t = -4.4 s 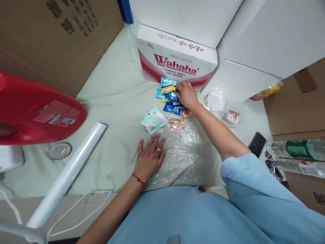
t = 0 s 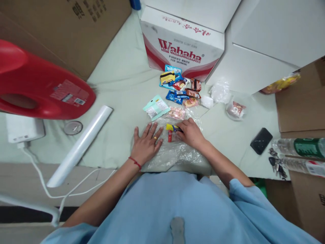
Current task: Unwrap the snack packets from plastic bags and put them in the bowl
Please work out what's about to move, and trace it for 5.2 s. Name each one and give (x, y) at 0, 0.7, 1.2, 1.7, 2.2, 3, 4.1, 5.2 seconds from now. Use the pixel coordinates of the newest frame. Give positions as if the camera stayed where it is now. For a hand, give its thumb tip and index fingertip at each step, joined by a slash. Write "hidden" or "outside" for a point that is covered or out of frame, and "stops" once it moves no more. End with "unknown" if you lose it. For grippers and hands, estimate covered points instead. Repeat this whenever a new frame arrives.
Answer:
clear plastic wrap sheet: (177, 146) (177, 146) (177, 146) (177, 146) (177, 146) (173, 141) (170, 129) (166, 130)
blue snack packet with yellow end: (173, 128) (173, 136) (168, 137) (169, 139) (172, 138) (175, 138) (174, 137) hidden
left hand: (161, 139)/(164, 127) (161, 140)/(164, 128) (160, 140)/(163, 128) (156, 140)/(159, 127) (152, 141)/(153, 127) (148, 149)/(155, 141) (151, 137)/(153, 138) (173, 139)/(177, 138)
right hand: (177, 132)/(176, 128) (179, 139)/(177, 127) (174, 141)/(170, 128) (174, 141)/(168, 131) (177, 143)/(172, 131) (196, 135)/(192, 136) (191, 124)/(191, 127) (178, 138)/(173, 138)

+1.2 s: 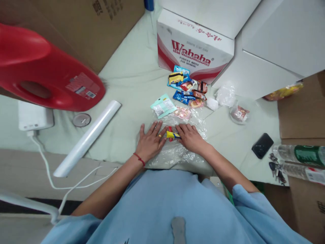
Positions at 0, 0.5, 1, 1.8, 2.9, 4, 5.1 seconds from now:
clear plastic wrap sheet: (179, 145) (179, 145) (179, 145) (179, 139) (176, 127) (172, 128) (187, 130)
brown snack packet with red ends: (173, 132) (173, 132) (173, 132) (173, 132) (182, 131) hidden (183, 129)
blue snack packet with yellow end: (173, 135) (174, 137) (177, 137) (180, 136) (179, 136) hidden (177, 129)
left hand: (165, 138)/(168, 126) (161, 137)/(165, 125) (157, 138)/(159, 125) (154, 146)/(160, 138) (157, 134)/(158, 135) (177, 138)/(181, 137) (183, 143)/(188, 133)
right hand: (178, 139)/(175, 127) (178, 140)/(173, 130) (181, 141)/(177, 130) (201, 134)/(198, 135) (196, 124)/(195, 127) (184, 137)/(178, 136) (195, 138)/(189, 134)

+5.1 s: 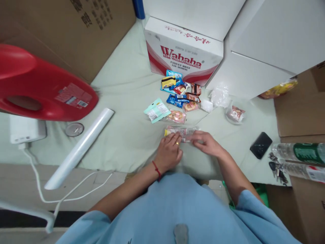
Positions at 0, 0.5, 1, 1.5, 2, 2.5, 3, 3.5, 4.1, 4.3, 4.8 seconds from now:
clear plastic wrap sheet: (182, 134) (174, 132) (169, 133) (183, 129) (196, 141) (232, 111) (234, 111) (237, 110) stops
brown snack packet with red ends: (178, 134) (173, 132) (178, 130) (183, 129) (196, 141) (232, 111) (234, 111) (237, 110) stops
blue snack packet with yellow end: (172, 134) (170, 134) (165, 135) hidden hidden hidden hidden hidden hidden hidden hidden
clear plastic wrap piece: (207, 106) (207, 106) (207, 106) (207, 106) (207, 106) (207, 106) (207, 106) (210, 111) (187, 131) (179, 132) (180, 133)
crumpled clear plastic wrap: hidden hidden hidden hidden hidden hidden hidden hidden (210, 129) (213, 105) (213, 105)
left hand: (179, 148)/(183, 137) (177, 148)/(184, 140) (145, 152)/(153, 146) (161, 142)/(163, 136) (188, 146)/(186, 140) (164, 151)/(166, 149) (164, 152)/(168, 151) (164, 147)/(166, 147) (180, 134)/(176, 135) (177, 134)/(174, 135) (182, 138)/(182, 139)
right hand: (190, 141)/(184, 138) (179, 130)/(178, 131) (159, 141)/(162, 132) (189, 125)/(188, 125) (204, 137)/(200, 134) (240, 103)/(236, 103) (218, 104)/(215, 104) (216, 113)/(217, 115) (213, 127)/(213, 130) (226, 110)/(225, 107) (182, 138)/(180, 137)

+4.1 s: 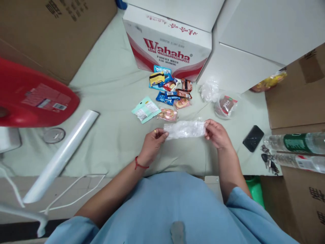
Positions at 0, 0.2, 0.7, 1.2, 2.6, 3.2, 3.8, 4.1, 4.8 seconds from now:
clear plastic wrap piece: (178, 129) (170, 131) (171, 131) (169, 134) (175, 134) (171, 142) (169, 143) (168, 143) (168, 140)
crumpled clear plastic wrap: (197, 127) (198, 102) stops
left hand: (170, 133)/(167, 134) (167, 134)/(164, 134) (172, 137)/(174, 137) (169, 138)/(167, 142) (166, 136)/(158, 135) (172, 142)/(167, 135) (155, 130)/(165, 137) (154, 128)/(165, 131) (146, 126)/(157, 129)
right hand: (203, 124)/(204, 127) (217, 106)/(215, 103) (173, 137)/(172, 136) (178, 137)/(179, 136) (182, 144)/(183, 143) (178, 139)/(179, 141) (184, 135)/(181, 136) (181, 136)/(179, 135) (191, 135)/(189, 135)

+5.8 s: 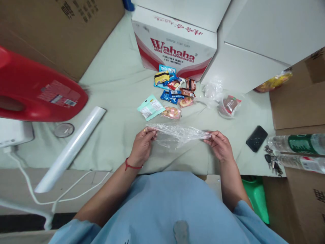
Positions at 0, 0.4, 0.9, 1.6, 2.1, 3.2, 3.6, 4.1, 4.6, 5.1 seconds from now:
clear plastic wrap piece: (178, 136) (177, 140) (178, 138) (173, 135) (170, 136) (165, 144) (169, 144) (169, 145) (176, 143) (172, 145)
left hand: (157, 132)/(156, 131) (154, 144)/(159, 123) (166, 133)/(166, 134) (149, 122)/(149, 126) (144, 125)/(145, 128) (126, 120)/(122, 121) (153, 139)/(154, 134) (160, 146)/(163, 133) (160, 146)/(161, 132) (154, 145)/(156, 131)
right hand: (212, 135)/(211, 137) (205, 134)/(206, 136) (204, 136)/(203, 137) (203, 136)/(203, 138) (191, 136)/(197, 122) (202, 144)/(199, 145) (199, 156)/(195, 158) (184, 154)/(181, 144) unknown

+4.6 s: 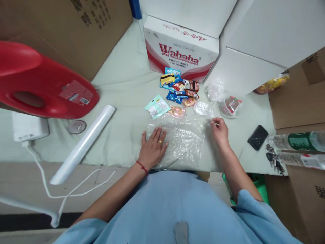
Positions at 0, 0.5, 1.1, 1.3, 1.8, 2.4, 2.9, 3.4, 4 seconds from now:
mint green snack packet: (157, 106) (157, 106) (155, 111) (164, 100) (174, 141) stops
light blue snack packet: (173, 72) (173, 72) (173, 72) (173, 72) (173, 72) (173, 72) (173, 72) (173, 72) (170, 82)
yellow and black snack packet: (168, 79) (168, 79) (168, 79) (168, 79) (168, 79) (168, 79) (164, 82) (170, 95) (170, 95)
left hand: (166, 143)/(167, 130) (160, 142)/(162, 129) stops

